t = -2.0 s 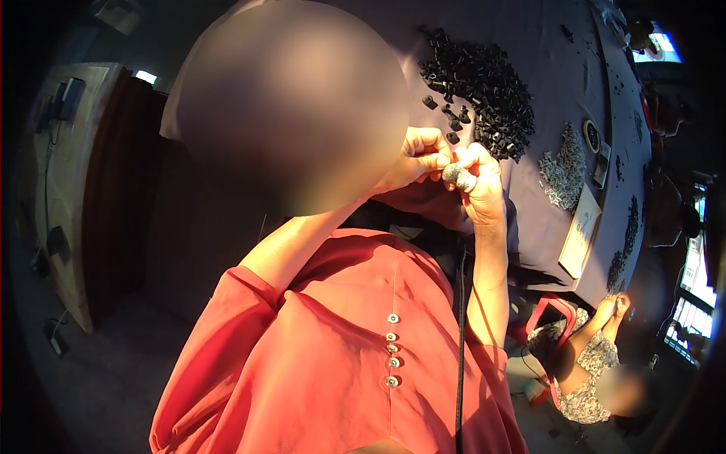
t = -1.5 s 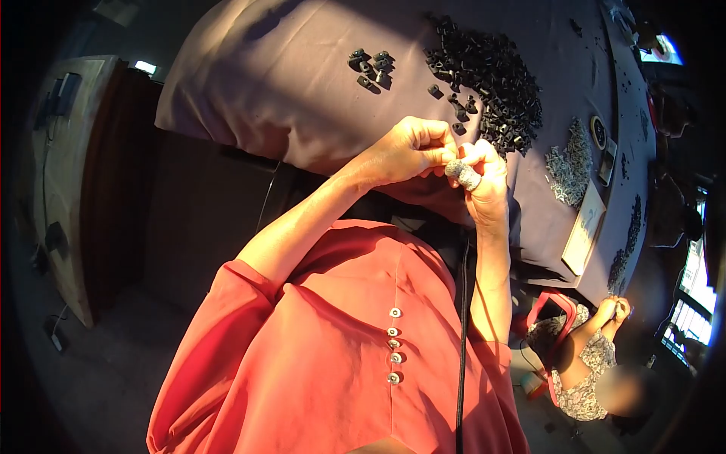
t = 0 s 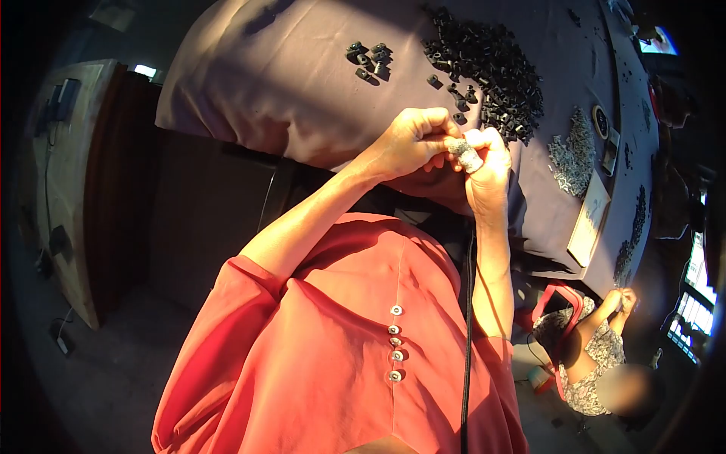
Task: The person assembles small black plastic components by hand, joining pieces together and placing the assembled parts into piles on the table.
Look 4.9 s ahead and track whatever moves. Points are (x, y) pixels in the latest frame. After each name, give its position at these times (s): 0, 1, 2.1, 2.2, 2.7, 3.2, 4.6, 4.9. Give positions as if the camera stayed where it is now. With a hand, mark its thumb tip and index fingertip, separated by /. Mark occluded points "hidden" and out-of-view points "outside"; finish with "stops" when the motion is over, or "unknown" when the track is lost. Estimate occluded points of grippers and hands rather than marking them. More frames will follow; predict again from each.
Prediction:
left hand: (457, 143)/(456, 146) (451, 127)/(453, 128) (459, 148)/(456, 151) (459, 147)/(456, 152) (456, 141)/(459, 133) (457, 134)/(453, 143) (458, 133)/(454, 138) (458, 127)/(453, 135)
right hand: (452, 144)/(468, 146) (471, 139)/(467, 138) (460, 149)/(462, 154) (461, 146)/(464, 153) (450, 145)/(456, 138) (468, 108)/(469, 95) (543, 168)/(547, 165) (551, 172)/(551, 169)

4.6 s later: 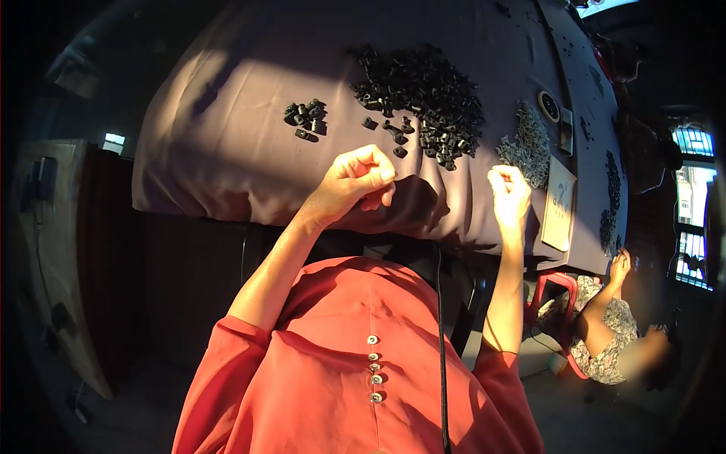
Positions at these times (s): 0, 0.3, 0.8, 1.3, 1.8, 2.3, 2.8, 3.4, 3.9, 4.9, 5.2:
left hand: (391, 171)/(390, 176) (391, 166)/(389, 173) (384, 163)/(387, 165) (379, 160)/(383, 162) (378, 158)/(382, 160) (378, 157)/(381, 159) (375, 156)/(379, 159) (376, 154)/(383, 157) (378, 156)/(384, 159) (385, 164)/(393, 169) (390, 174)/(396, 179)
right hand: (493, 174)/(496, 169) (504, 175)/(504, 171) (485, 163)/(486, 158) (392, 121)/(395, 112) (388, 133)/(390, 120) (416, 121)/(417, 118) (383, 128)/(391, 122) (387, 154)/(384, 153) (405, 166)/(403, 153) (395, 170)/(400, 166) (398, 177)/(404, 172)

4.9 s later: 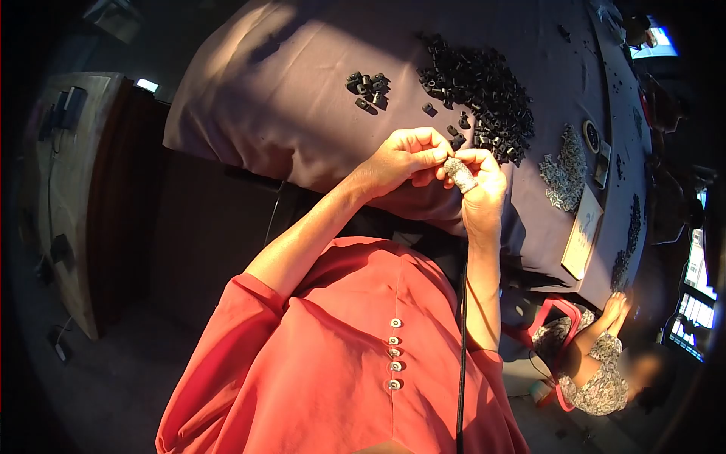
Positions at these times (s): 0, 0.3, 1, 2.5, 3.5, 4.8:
left hand: (446, 151)/(452, 159) (449, 162)/(453, 168) (441, 142)/(445, 147) (445, 147)/(446, 149) (445, 152)/(449, 154) (453, 179)/(450, 183)
right hand: (452, 160)/(457, 157) (452, 168)/(458, 165) (470, 111)/(470, 110) (456, 157)/(454, 145) (456, 159)/(458, 155) (448, 181)/(455, 183)

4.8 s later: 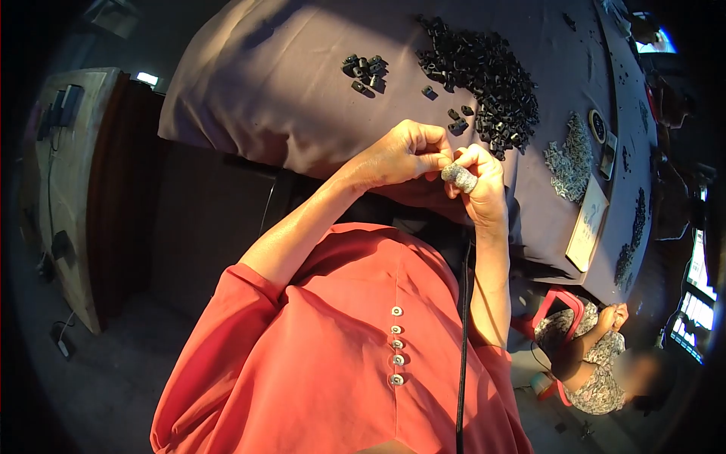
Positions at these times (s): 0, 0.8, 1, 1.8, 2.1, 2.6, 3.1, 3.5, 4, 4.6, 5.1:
small black plastic piece: hidden hidden hidden (444, 145) (446, 143) (447, 141) (424, 111) (405, 87) (380, 60) stops
left hand: (454, 164)/(451, 167) (452, 146)/(452, 135) (450, 146)/(448, 132) (450, 138)/(451, 134) (449, 137)/(450, 132) (447, 133)/(447, 130) (444, 168)/(436, 169) (445, 181)/(436, 181) (445, 168)/(439, 170) stops
right hand: (449, 165)/(456, 168) (445, 155)/(451, 131) (444, 156)/(445, 132) (445, 149)/(446, 145) (449, 149)/(447, 141) (451, 148)/(449, 139) (451, 131)/(439, 121) (407, 70)/(396, 69) (463, 81)/(457, 73) (366, 71)/(369, 41) (369, 68)/(367, 49)

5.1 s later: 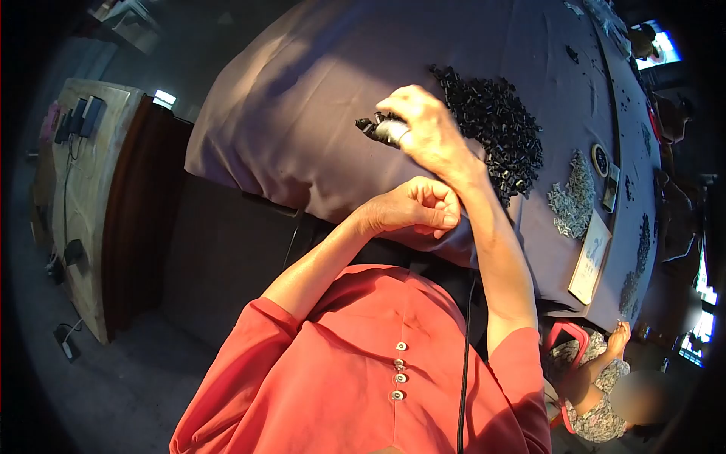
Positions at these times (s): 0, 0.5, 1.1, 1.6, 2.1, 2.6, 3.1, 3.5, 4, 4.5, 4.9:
left hand: (455, 223)/(449, 225) (458, 211)/(457, 210) (460, 209)/(460, 209) (459, 206)/(459, 207) (463, 204)/(467, 199) (463, 198)/(459, 201) (464, 194)/(457, 203) (465, 197)/(456, 206) (463, 201)/(459, 202) (461, 193)/(458, 200) (458, 191)/(458, 197)
right hand: (387, 126)/(386, 106) (562, 207)/(565, 203) (551, 198)/(554, 195) (545, 198)/(545, 192) (475, 202)/(475, 189) (468, 201)/(474, 191) (469, 201)/(475, 193) (472, 198)/(473, 188) (473, 198)/(474, 191) (544, 211)/(552, 207) (466, 199)/(466, 201)

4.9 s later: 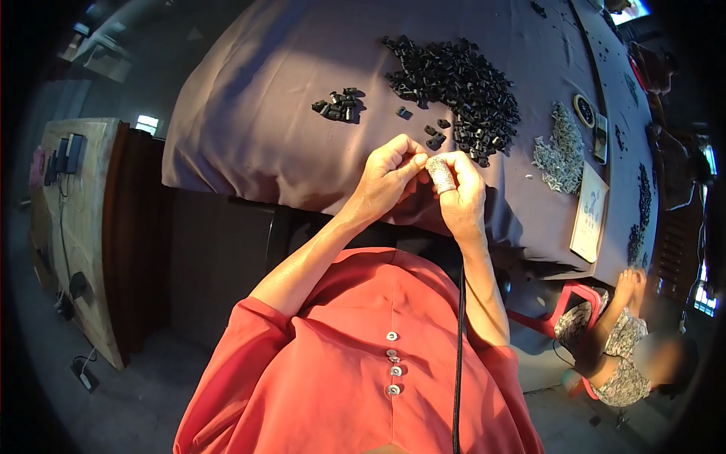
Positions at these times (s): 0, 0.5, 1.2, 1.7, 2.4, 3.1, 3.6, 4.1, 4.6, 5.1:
small black plastic piece: (404, 112) (404, 112) (404, 112) (404, 112) (404, 112) (413, 129) (419, 142) stops
left hand: (423, 156)/(424, 162) (426, 158)/(427, 162) (423, 152)/(420, 163) (426, 155)/(425, 166) (424, 154)/(427, 162) (409, 114)/(404, 107) (416, 145)/(422, 143) (418, 149)/(426, 144) (414, 144)/(419, 147) (407, 140)/(413, 144)
right hand: (433, 162)/(434, 165) (434, 165)/(432, 168) (474, 165)/(477, 160) (440, 181)/(447, 165) (448, 159)/(442, 158) (439, 165)/(437, 162) (443, 162)/(438, 157) (435, 146)/(430, 145) (433, 148)/(429, 147) (448, 142)/(446, 143)

